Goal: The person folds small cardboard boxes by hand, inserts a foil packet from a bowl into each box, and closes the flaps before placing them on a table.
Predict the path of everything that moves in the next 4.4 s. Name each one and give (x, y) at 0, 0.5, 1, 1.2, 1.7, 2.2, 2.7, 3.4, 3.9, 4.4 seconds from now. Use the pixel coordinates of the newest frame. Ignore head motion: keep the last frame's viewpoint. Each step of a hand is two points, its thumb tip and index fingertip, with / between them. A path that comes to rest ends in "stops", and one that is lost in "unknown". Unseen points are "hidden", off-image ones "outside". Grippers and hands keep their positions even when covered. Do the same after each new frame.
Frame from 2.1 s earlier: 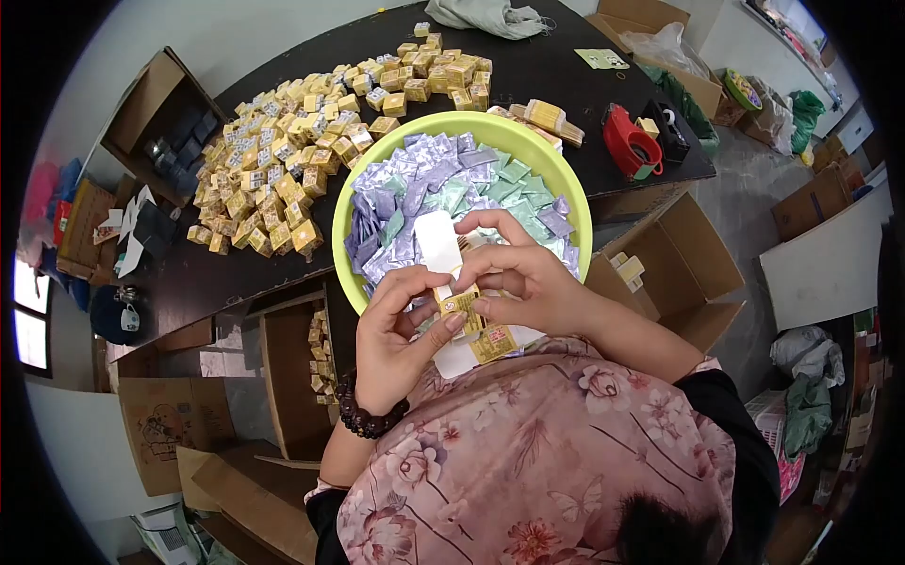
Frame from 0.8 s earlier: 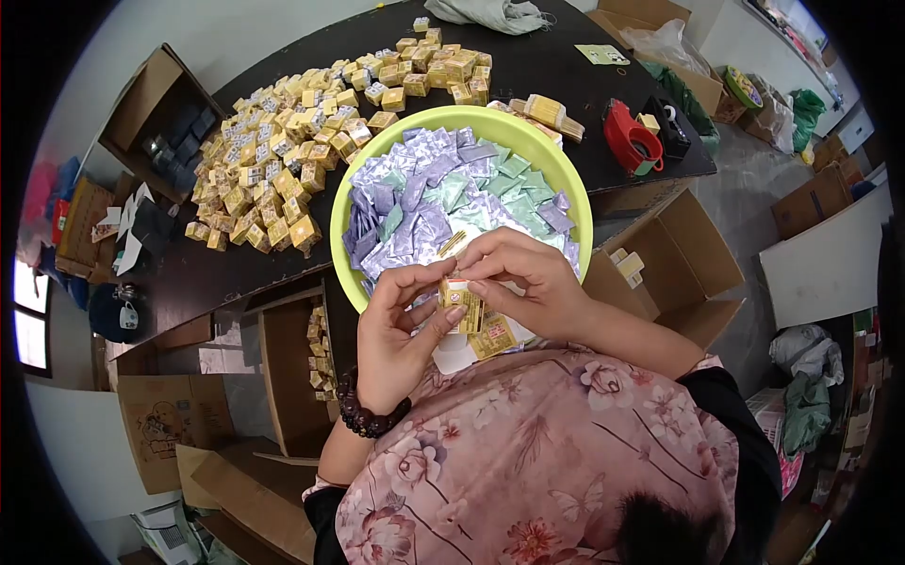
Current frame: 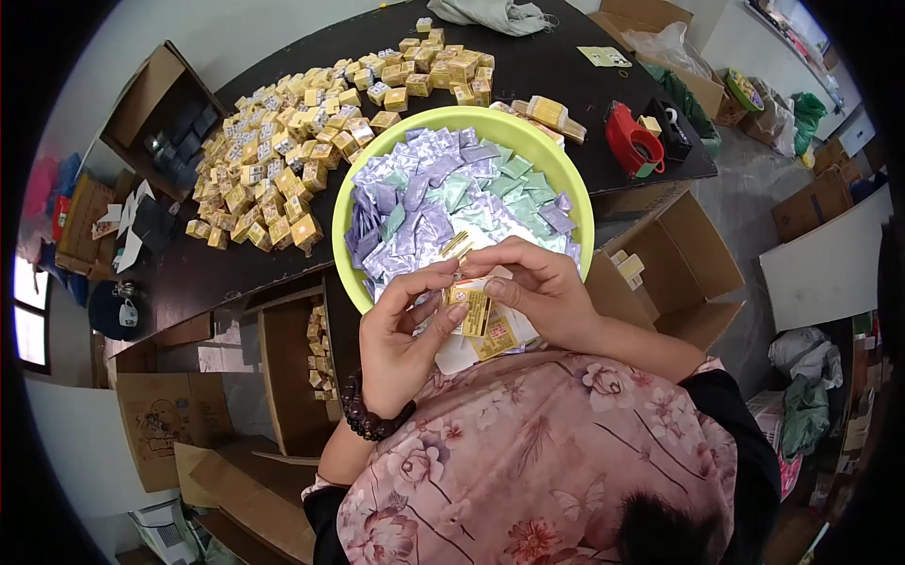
small yellow cardboard box: (465, 304) (457, 293) (457, 294) (455, 299) (457, 307) (420, 304) (428, 285) (455, 319) (457, 306) (451, 303)
purple foil packet: (557, 219) (557, 219) (557, 219) (557, 219) (557, 219) (509, 244) (460, 270) hidden hidden hidden
left hand: (458, 310)/(451, 277) (455, 304)/(452, 268) (453, 303)/(454, 280) (443, 293)/(444, 274) (446, 299)/(444, 286) (402, 297)/(415, 268) (412, 293)/(406, 268) (443, 307)/(460, 272) (443, 305)/(456, 263) (448, 309)/(444, 256)
right hand: (489, 289)/(468, 262) (486, 289)/(476, 266) (484, 293)/(469, 272) (472, 303)/(462, 264) (488, 272)/(480, 254) (562, 215)/(560, 215) (487, 271)/(478, 263) (474, 333)/(463, 320) (473, 310)/(477, 294) (470, 299)/(462, 286)

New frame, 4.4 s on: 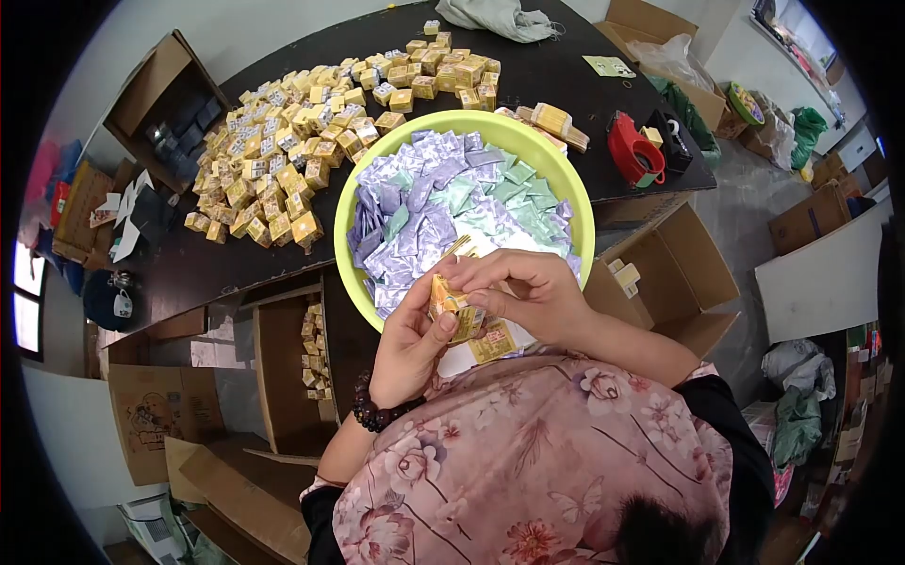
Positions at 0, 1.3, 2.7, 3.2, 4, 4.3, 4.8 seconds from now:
small yellow cardboard box: (492, 343) (450, 268) (462, 306) (468, 305) (475, 300) (466, 307) (446, 306)
left hand: (452, 310)/(449, 258) (425, 282)/(426, 248) (455, 312)/(446, 278) (462, 317)/(439, 282) (456, 309)/(446, 273) (454, 305)/(451, 273) (416, 299)/(419, 275)
right hand: (474, 301)/(467, 288) (495, 259)/(489, 244) (477, 304)/(479, 282) (479, 291)/(474, 281) (483, 304)/(475, 263) (480, 311)/(466, 290) (516, 192)/(504, 175)

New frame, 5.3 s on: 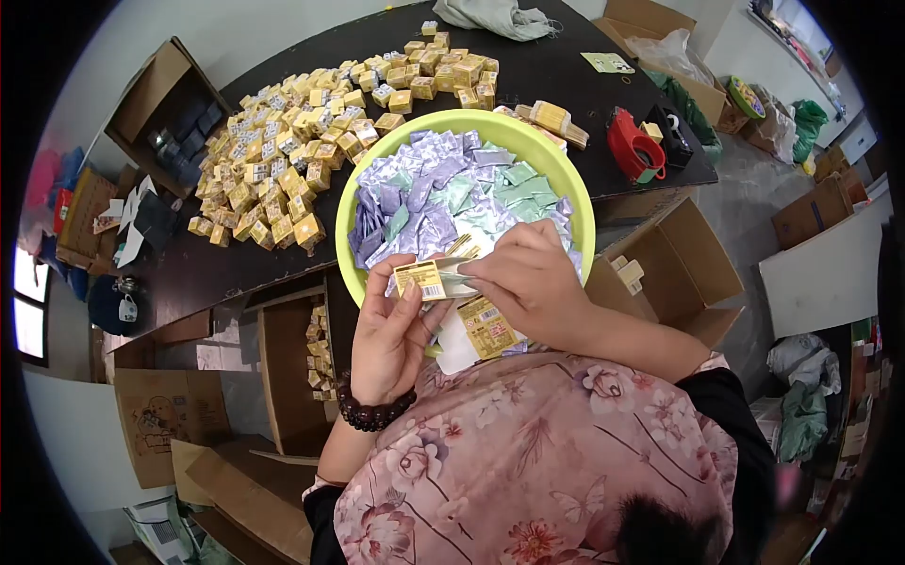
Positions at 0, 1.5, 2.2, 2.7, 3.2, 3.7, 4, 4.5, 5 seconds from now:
small yellow cardboard box: (420, 281) (450, 295) (450, 298) (451, 299) (441, 298) hidden hidden hidden hidden
small yellow cardboard box: (488, 329) (488, 329) (488, 329) (488, 329) (488, 329) (488, 334) (462, 314) (448, 276) (445, 293)
left hand: (412, 286)/(411, 257) (436, 302)/(441, 262) (446, 309)/(440, 260) (450, 309)/(441, 261) (424, 302)/(428, 267) (306, 339)/(272, 325) (384, 324)/(384, 317) (447, 310)/(418, 248) (456, 320)/(443, 272)
right hand: (479, 284)/(469, 272) (461, 297)/(460, 277) (465, 297)/(457, 282) (473, 292)/(460, 273) (461, 316)/(442, 286) (496, 342)/(483, 302) (500, 286)/(505, 278) (462, 287)/(458, 242) (470, 304)/(450, 270)

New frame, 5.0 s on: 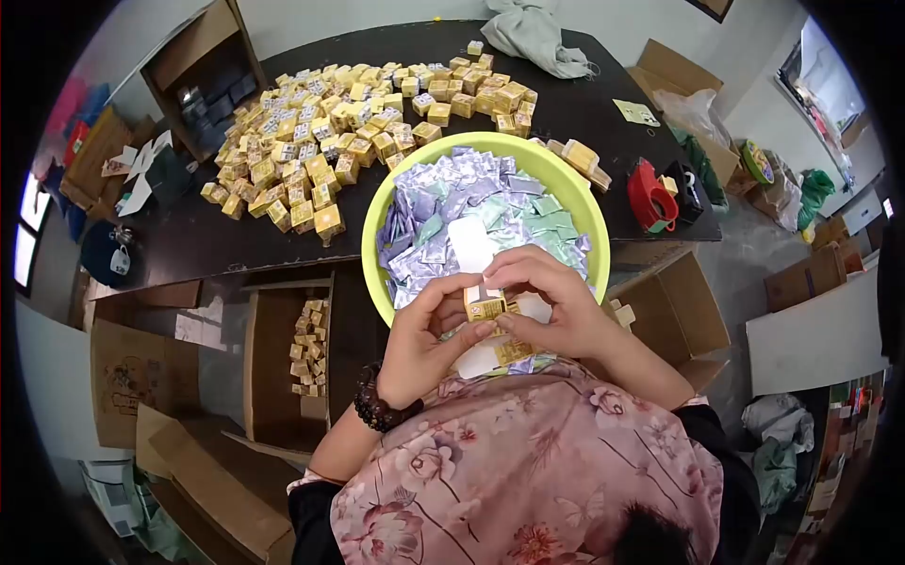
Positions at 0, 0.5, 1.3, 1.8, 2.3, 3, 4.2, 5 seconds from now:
small yellow cardboard box: (484, 302) (484, 299) (488, 311) (491, 326) (436, 277) (460, 287) (481, 307) (323, 299)
small foil packet: hidden hidden hidden hidden (545, 195) (489, 287) hidden hidden
left hand: (489, 329)/(483, 282) (488, 316)/(469, 275) (488, 320)/(485, 282) (487, 323)/(490, 303) (430, 274)/(435, 250) (452, 289)/(449, 265) (468, 302)/(478, 276) (314, 293)/(309, 275)
right hand: (504, 317)/(494, 281) (503, 305)/(506, 292) (506, 308)/(499, 291) (510, 311)/(504, 301) (551, 217)/(542, 199) (502, 307)/(493, 288) (490, 304)/(483, 286) (516, 345)/(507, 299)

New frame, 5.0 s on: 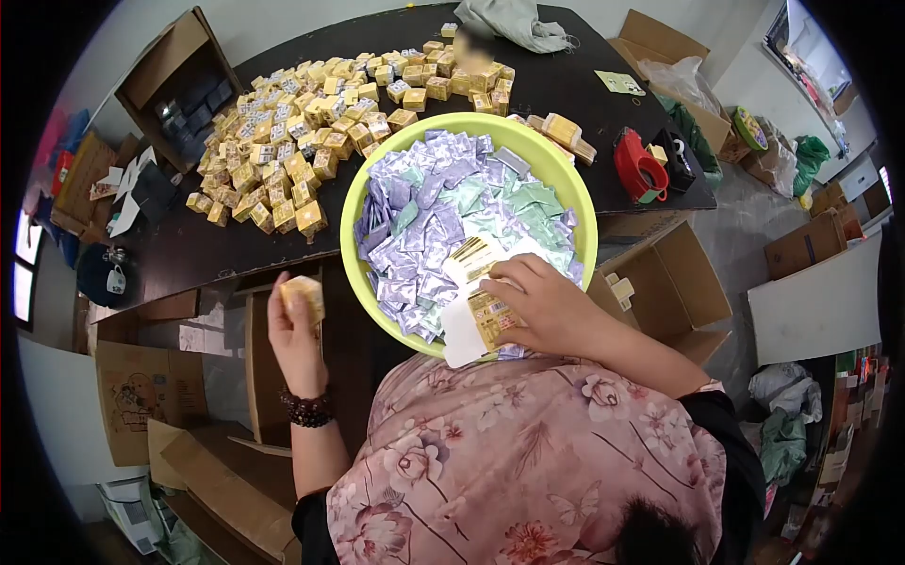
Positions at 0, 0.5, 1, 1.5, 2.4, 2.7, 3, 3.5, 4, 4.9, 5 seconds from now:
small yellow cardboard box: (493, 319) (465, 257) (456, 280) (473, 284) (476, 291) (469, 297) (475, 311) (425, 266) (445, 277) (474, 295) (472, 294)
small foil packet: hidden hidden hidden hidden hidden hidden hidden (531, 178) (473, 272) hidden hidden
left hand: (293, 293)/(289, 275) (420, 292)/(433, 268) (467, 294)/(441, 238) (468, 310)/(445, 245) (471, 310)/(444, 263) (463, 305)/(449, 262) (460, 312)/(462, 283) (419, 272)/(423, 240) (421, 278)/(431, 254) (450, 290)/(464, 254) (445, 290)/(459, 256)
right hand: (500, 330)/(486, 284) (508, 245)/(505, 232) (477, 289)/(479, 263) (490, 298)/(482, 249) (480, 284)/(481, 267) (478, 300)/(473, 282) (485, 303)/(476, 292) (537, 200)/(529, 186) (497, 287)/(483, 270) (481, 297)/(487, 280) (477, 297)/(481, 277)

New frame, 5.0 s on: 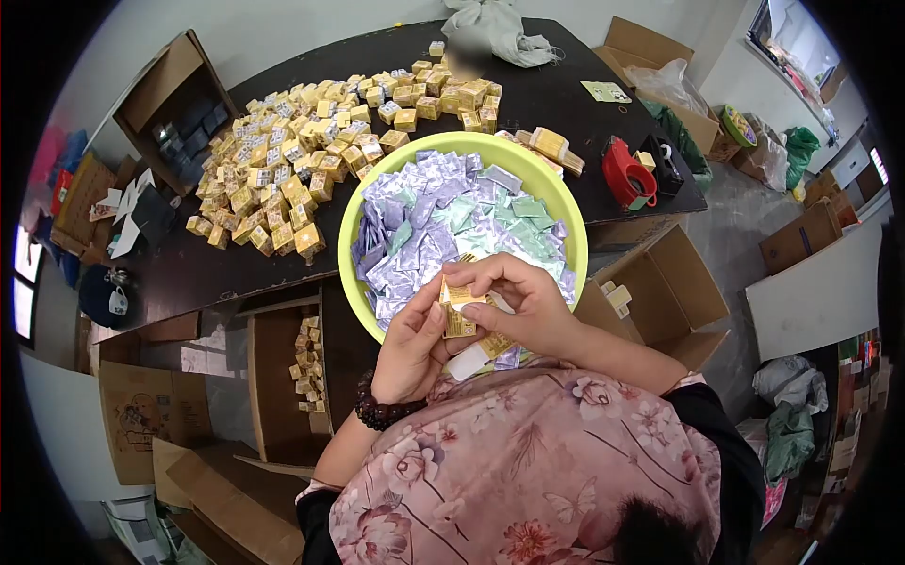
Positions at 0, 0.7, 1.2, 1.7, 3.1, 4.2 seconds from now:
small yellow cardboard box: (492, 345) (492, 345) (490, 331) (455, 299) (528, 322) (488, 315)
left hand: (439, 305)/(452, 273) (437, 302)/(438, 274) (311, 325)/(271, 306) (439, 302)/(448, 282) (466, 332)/(464, 293) (462, 320)/(464, 289)
right hand: (470, 311)/(472, 292) (463, 311)/(448, 295) (499, 349)/(487, 307) (491, 281)/(480, 260) (491, 334)/(488, 309) (485, 315)/(473, 301)

